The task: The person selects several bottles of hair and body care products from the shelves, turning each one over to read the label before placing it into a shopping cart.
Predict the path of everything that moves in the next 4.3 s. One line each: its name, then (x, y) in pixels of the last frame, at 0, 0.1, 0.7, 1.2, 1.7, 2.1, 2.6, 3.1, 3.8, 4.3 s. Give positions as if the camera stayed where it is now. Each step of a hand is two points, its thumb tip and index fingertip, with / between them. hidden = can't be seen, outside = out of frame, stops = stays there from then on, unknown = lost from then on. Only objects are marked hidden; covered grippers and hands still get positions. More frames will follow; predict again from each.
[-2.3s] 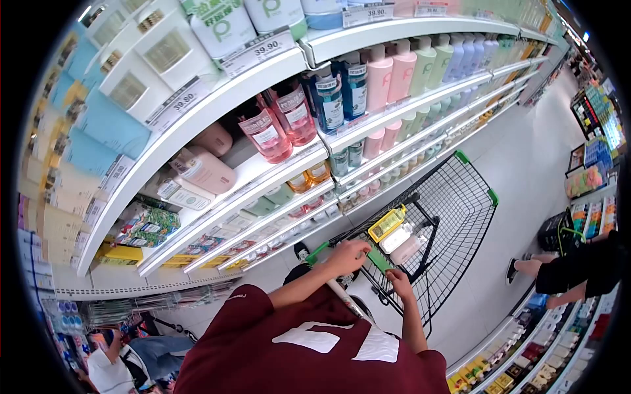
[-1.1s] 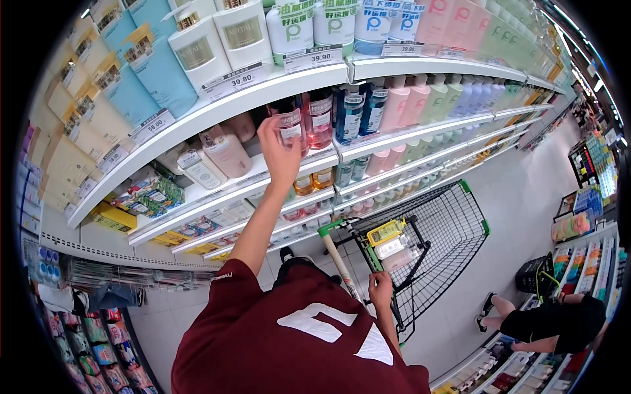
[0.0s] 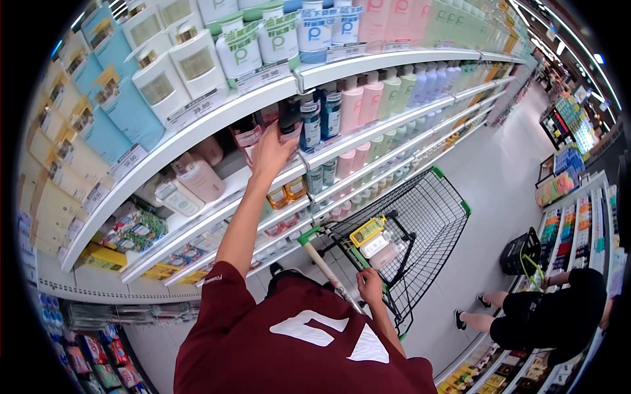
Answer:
clear pink pump bottle with black cap: (289, 131) (287, 134) (320, 236) (383, 271) (389, 274) (385, 276) (384, 274) (385, 275) stops
black wire shopping cart with green trim: (399, 241) (400, 241) (414, 237) (430, 240) stops
left hand: (295, 139)/(282, 120) (294, 142)/(280, 122) (324, 231)/(319, 187) (393, 260)/(392, 226) (380, 265)/(392, 247) (400, 279)/(420, 257) (400, 281)/(417, 259) (394, 278)/(413, 258) (383, 274)/(400, 255) (383, 273)/(400, 249)
right hand: (359, 273)/(360, 273) (358, 274)/(359, 274) (355, 278)/(359, 268) (393, 286)/(382, 267) (394, 285)/(393, 269) (383, 293)/(392, 270) (378, 296)/(394, 270) (377, 297)/(395, 271) (380, 300)/(396, 273) (383, 301)/(397, 273)

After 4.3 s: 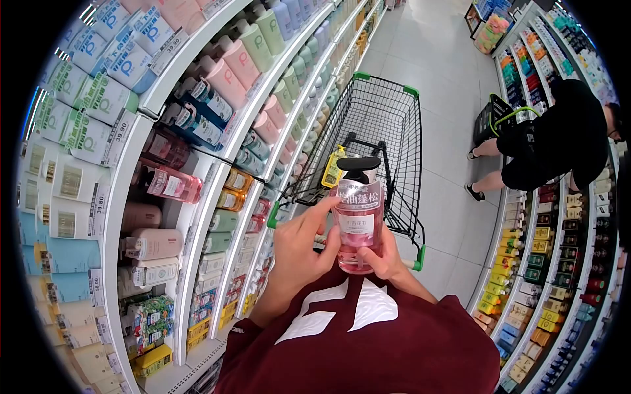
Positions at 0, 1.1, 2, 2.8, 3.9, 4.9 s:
clear pink pump bottle with black cap: (359, 217) (355, 214) (353, 220) (358, 215) (398, 210) (377, 201)
black wire shopping cart with green trim: (370, 155) (370, 155) (370, 155) (370, 155) (367, 159) (350, 170)
left hand: (331, 227)/(327, 194) (347, 233)/(357, 194) (348, 236)/(357, 201) (346, 228)/(331, 194) (339, 221)/(332, 214) (311, 252)/(311, 241)
right hand: (359, 248)/(358, 209) (356, 244)/(355, 209) (353, 250)/(355, 215) (363, 242)/(362, 202) (395, 211)/(397, 209) (370, 204)/(380, 205)

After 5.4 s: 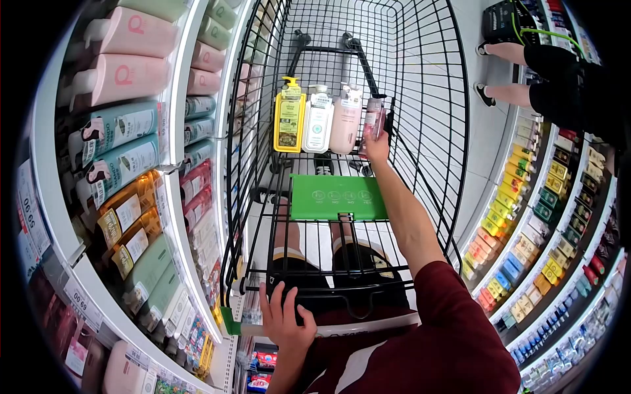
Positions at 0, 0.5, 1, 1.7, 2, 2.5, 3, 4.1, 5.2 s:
opaque pale pink pump bottle: (345, 122) (345, 122) (345, 122) (345, 122) (347, 117) (343, 115) stops
black wire shopping cart with green trim: (342, 123) (347, 122) (346, 120) (344, 122) (344, 122) (339, 122) (333, 120) stops
right hand: (364, 131)/(379, 129) (369, 130)/(384, 125) (374, 133)/(387, 115) (373, 129)/(378, 123) (338, 126)/(358, 121) (334, 128)/(354, 122) (333, 124)/(356, 114) (324, 129)/(335, 116) (336, 124)/(350, 108)

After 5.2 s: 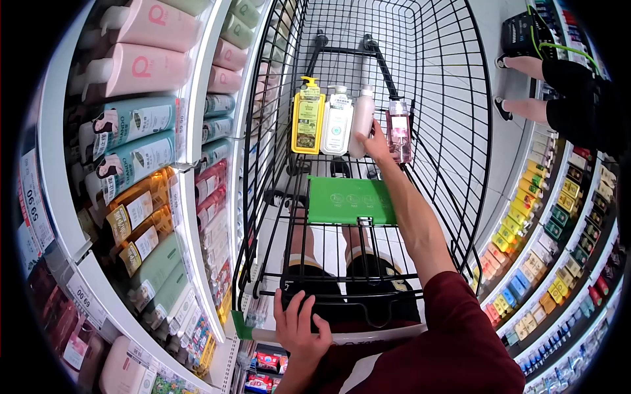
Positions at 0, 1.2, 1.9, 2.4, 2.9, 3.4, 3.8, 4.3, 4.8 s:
clear pink pump bottle with black cap: (399, 132) (398, 128) (391, 124) (383, 128) (381, 128) (381, 126) (386, 127) stops
black wire shopping cart with green trim: (361, 126) (363, 127) (364, 126) (363, 126) (365, 125) (365, 123) (371, 117) (403, 111) (358, 247)
left hand: (313, 315)/(311, 295) (314, 315)/(311, 296) (314, 315)/(310, 296) (313, 315)/(310, 296) (312, 315)/(309, 297) (312, 315)/(309, 296) (310, 311)/(309, 294) (306, 302)/(302, 289) (306, 321)/(300, 309)
right hand: (357, 131)/(372, 115) (390, 133)/(411, 116) (405, 111)/(387, 112) (395, 115)/(389, 116) (391, 115)/(382, 116) (390, 114)/(388, 117) (386, 142)/(386, 143) (398, 245)/(396, 228) (393, 314)/(401, 298)

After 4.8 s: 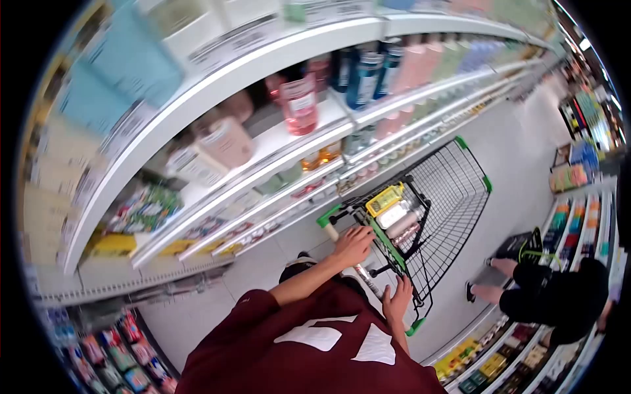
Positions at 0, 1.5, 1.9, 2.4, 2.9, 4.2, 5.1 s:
clear blue pump bottle with white cap: (388, 69) (388, 69) (388, 69) (388, 69) (388, 69) (388, 66) (405, 70)
black wire shopping cart with green trim: (419, 217) (457, 208) (474, 207) (480, 192) (474, 169) (477, 165) (476, 163)
left hand: (367, 245)/(372, 236) (379, 235)/(391, 213) (394, 221)/(403, 202) (414, 206)/(421, 191) (425, 144)/(427, 129) (402, 51)/(387, 41) (423, 66)/(422, 48)
right hand: (388, 286)/(398, 276) (413, 271)/(419, 266) (428, 260)/(432, 255) (441, 246)/(444, 242) (455, 234)/(457, 231) (466, 224)/(466, 222) (465, 224)/(466, 222)

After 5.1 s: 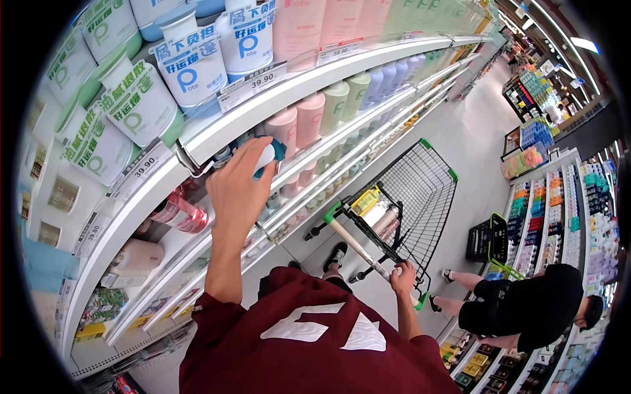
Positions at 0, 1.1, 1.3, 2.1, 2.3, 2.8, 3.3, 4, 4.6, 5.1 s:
clear blue pump bottle with white cap: (266, 158) (328, 257) (349, 248) (374, 245) (372, 246) (371, 246) (366, 241) (336, 245) (337, 249) (341, 250)
left hand: (271, 163)/(266, 138) (323, 219)/(319, 187) (324, 236)/(328, 238) (303, 219)/(344, 224) (304, 219)/(346, 224) (309, 222)/(344, 225) (329, 238)/(342, 226) (318, 234)/(351, 243) (322, 243)/(349, 245) (327, 248)/(352, 246)
right hand: (395, 268)/(396, 264) (329, 287)/(334, 249) (347, 270)/(352, 242) (377, 263)/(365, 245) (379, 262)/(363, 245) (376, 263)/(361, 246) (359, 265)/(370, 240) (377, 286)/(359, 279) (373, 295)/(360, 284) (369, 302)/(371, 302)

